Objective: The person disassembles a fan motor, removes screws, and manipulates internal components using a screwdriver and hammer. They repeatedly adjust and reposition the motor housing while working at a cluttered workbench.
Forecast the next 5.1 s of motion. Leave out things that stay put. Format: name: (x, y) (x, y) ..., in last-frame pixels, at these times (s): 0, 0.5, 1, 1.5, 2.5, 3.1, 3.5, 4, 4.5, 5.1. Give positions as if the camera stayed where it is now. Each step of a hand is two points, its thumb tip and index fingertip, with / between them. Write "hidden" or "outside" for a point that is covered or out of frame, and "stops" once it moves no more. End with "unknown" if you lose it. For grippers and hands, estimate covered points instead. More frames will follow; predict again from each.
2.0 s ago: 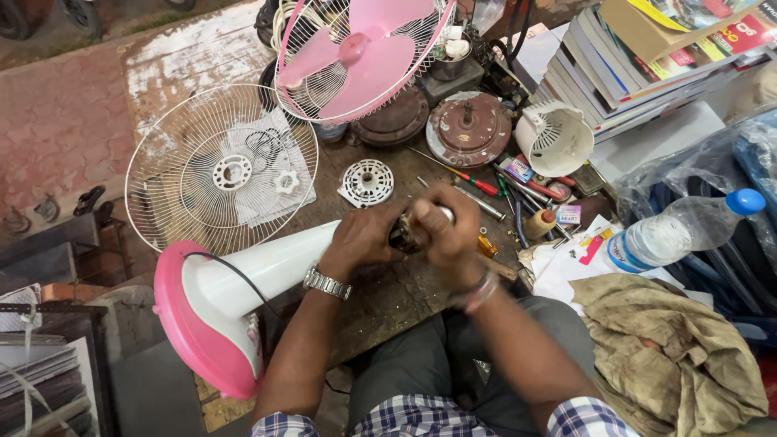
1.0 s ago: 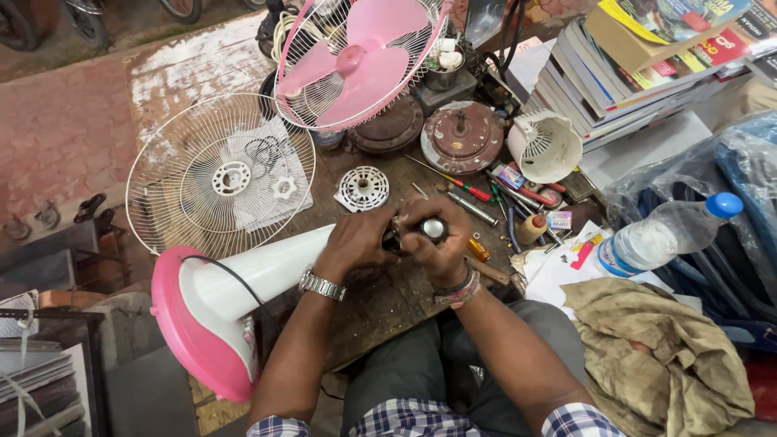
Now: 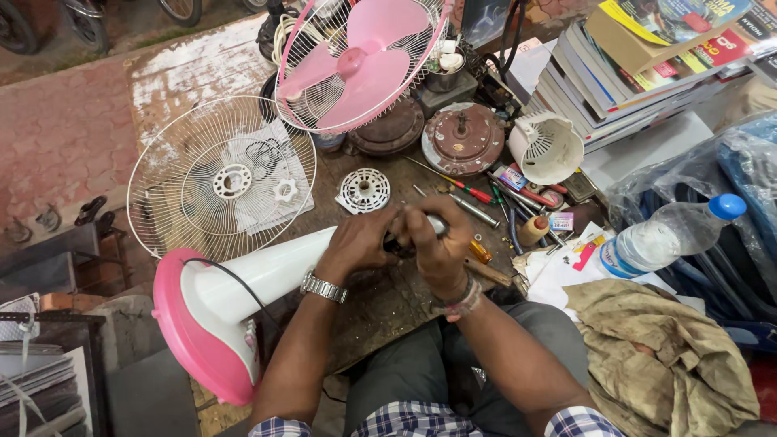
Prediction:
small black fan motor: (396, 242) (398, 239) (400, 239) (402, 237) (404, 224) (404, 222) (398, 236) (397, 243) (396, 241) (397, 235)
black screwdriver handle with silver cap: (433, 226) (431, 222) (423, 212) (431, 216) (467, 218) (462, 217) (434, 216) (431, 227) (435, 231) (434, 241)
right hand: (412, 212)/(413, 207) (411, 210)/(408, 201) (413, 222)/(405, 197) (412, 221)/(415, 196) (462, 209)/(453, 206) (451, 212)/(440, 210) (423, 221)/(414, 200) (414, 230)/(406, 205) (416, 231)/(419, 207) (410, 231)/(410, 213)

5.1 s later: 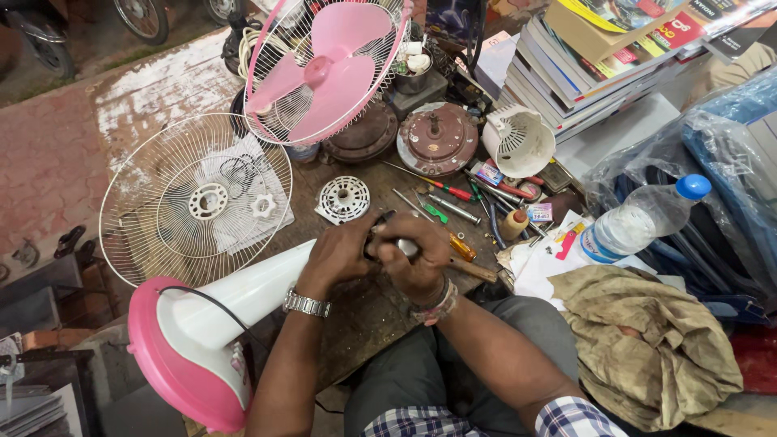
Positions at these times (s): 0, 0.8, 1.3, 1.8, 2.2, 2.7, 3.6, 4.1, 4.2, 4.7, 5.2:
black screwdriver handle with silver cap: (404, 248) (411, 235) (408, 236) (413, 234) (412, 229) (409, 234) (412, 233) (410, 236) (408, 240) (409, 240) (395, 245)
right hand: (380, 239)/(379, 222) (392, 235)/(402, 202) (390, 233)/(400, 205) (391, 232)/(397, 210) (389, 233)/(390, 206) (387, 234)/(396, 204) (394, 231)/(400, 199) (386, 235)/(393, 209) (379, 233)/(386, 214) (386, 233)/(390, 218) (371, 248)/(372, 229)

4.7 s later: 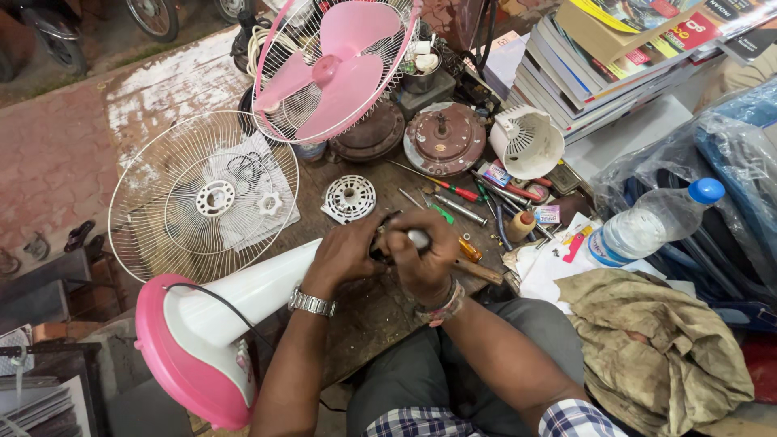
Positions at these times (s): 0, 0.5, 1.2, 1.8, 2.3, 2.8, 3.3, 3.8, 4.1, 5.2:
white fan stand with pink base: (221, 319) (222, 319) (218, 318) (218, 319) (220, 318) (219, 320) (215, 316) (211, 317) (217, 319) (226, 335)
small black fan motor: (379, 243) (380, 244) (383, 245) (377, 242) (378, 242) (375, 242) (385, 233) (388, 230) (398, 242) (413, 261)
black screwdriver handle with silver cap: (416, 239) (402, 243) (419, 230) (414, 245) (418, 241) (409, 248) (432, 231) (460, 229) (528, 212) (487, 208)
long metal screwdriver shaft: hidden hidden hidden hidden hidden hidden hidden (401, 240) (451, 216) (430, 228)
left hand: (383, 269)/(384, 211) (382, 257)/(385, 220) (383, 268)/(385, 208) (380, 265)/(386, 209) (384, 267)/(385, 211) (374, 264)/(384, 211) (380, 264)/(381, 204) (380, 263)/(379, 203) (392, 277)/(387, 213) (397, 284)/(392, 244)
right hand: (393, 232)/(397, 217) (378, 247)/(379, 227) (393, 230)/(402, 196) (389, 244)/(397, 215) (390, 245)/(398, 219) (381, 252)/(384, 227) (403, 222)/(403, 205) (441, 215)/(440, 208) (525, 189)/(523, 194) (472, 191)/(470, 199)

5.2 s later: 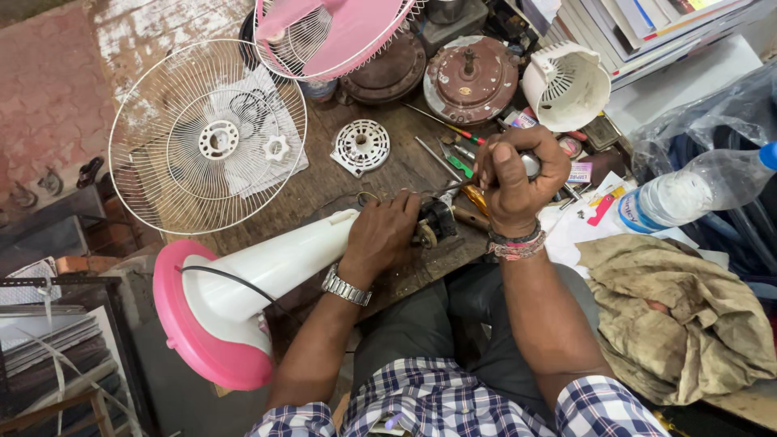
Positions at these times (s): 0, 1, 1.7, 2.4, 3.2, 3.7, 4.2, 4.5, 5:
white fan stand with pink base: (243, 285) (225, 257) (223, 256) (224, 260) (225, 266) (230, 261) stops
small black fan motor: (433, 221) (402, 183) (397, 186) (396, 184) (393, 181) (401, 182) stops
black screwdriver handle with silver cap: (522, 166) (439, 135) (503, 98) (526, 94) (476, 124) (442, 143) stops
long metal screwdriver shaft: (454, 187) hidden (448, 154) (439, 136) (395, 132) (355, 136) (351, 154) stops
left hand: (415, 243)/(412, 202) (392, 221)/(386, 162) (389, 222)/(383, 161) (400, 223)/(390, 148) (406, 184)/(383, 146) (397, 156)/(384, 135) (389, 149)/(390, 144) (384, 147)/(386, 147) (382, 148)/(387, 143)
right hand: (506, 147)/(502, 156) (423, 158)/(434, 113) (473, 117)/(517, 66) (493, 98)/(548, 72) (468, 116)/(479, 119) (439, 132)/(448, 135) (438, 135)/(450, 128) stops

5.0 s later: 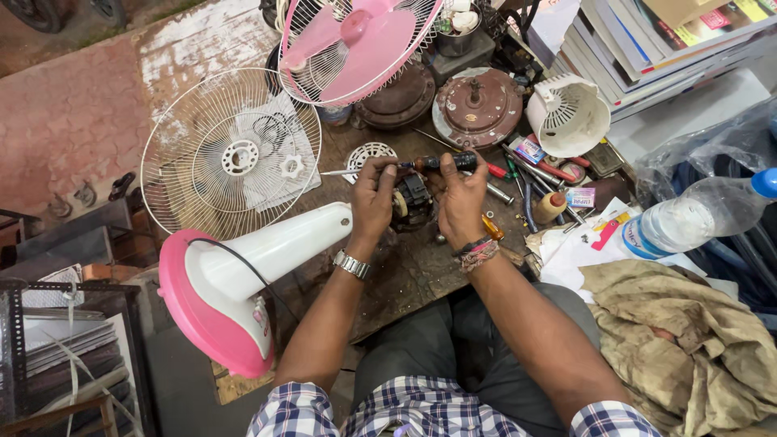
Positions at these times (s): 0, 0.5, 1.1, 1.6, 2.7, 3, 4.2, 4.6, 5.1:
black screwdriver handle with silver cap: (448, 163) (452, 160) (472, 153) (439, 158) (438, 159) (444, 159) (421, 154) (419, 157) (422, 161)
long metal screwdriver shaft: (358, 170) (356, 169) (355, 168) (350, 174) (351, 175) (360, 177) (361, 185) stops
left hand: (391, 167)/(396, 163) (385, 168)/(388, 160) (358, 168)/(364, 160) (384, 169)/(388, 164) (385, 170)/(388, 167) (381, 168)/(385, 167) (387, 173)/(391, 166) (389, 173)/(395, 170) (392, 174)/(396, 170)
right hand: (447, 157)/(462, 148) (450, 155)/(466, 146) (474, 144)/(476, 143) (431, 155)/(449, 139) (435, 154)/(449, 143) (441, 152)/(450, 147) (402, 169)/(410, 138) (398, 167)/(413, 145) (402, 168)/(414, 149)

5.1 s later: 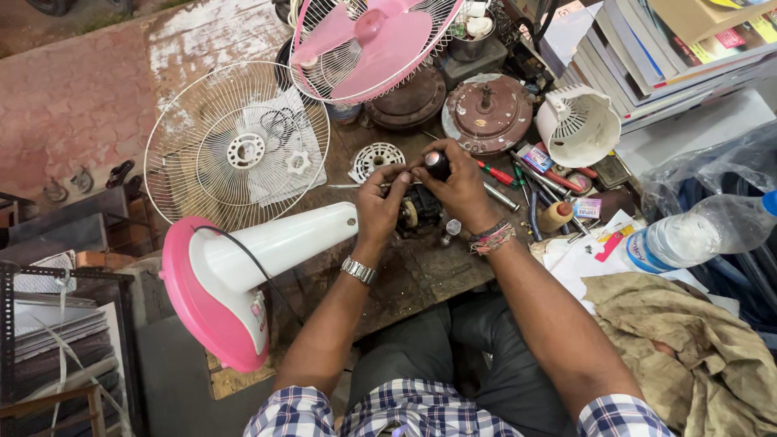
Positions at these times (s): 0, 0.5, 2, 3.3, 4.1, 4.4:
black screwdriver handle with silver cap: (436, 164) (448, 157) (515, 144) (515, 147) (467, 188) hidden
long metal screwdriver shaft: (374, 185) (381, 185) (388, 185) stops
right hand: (415, 170)/(428, 151) (431, 163)/(441, 146) (499, 149)/(517, 130) (499, 158)/(515, 138) (469, 201)/(465, 187) (485, 195)/(485, 193)

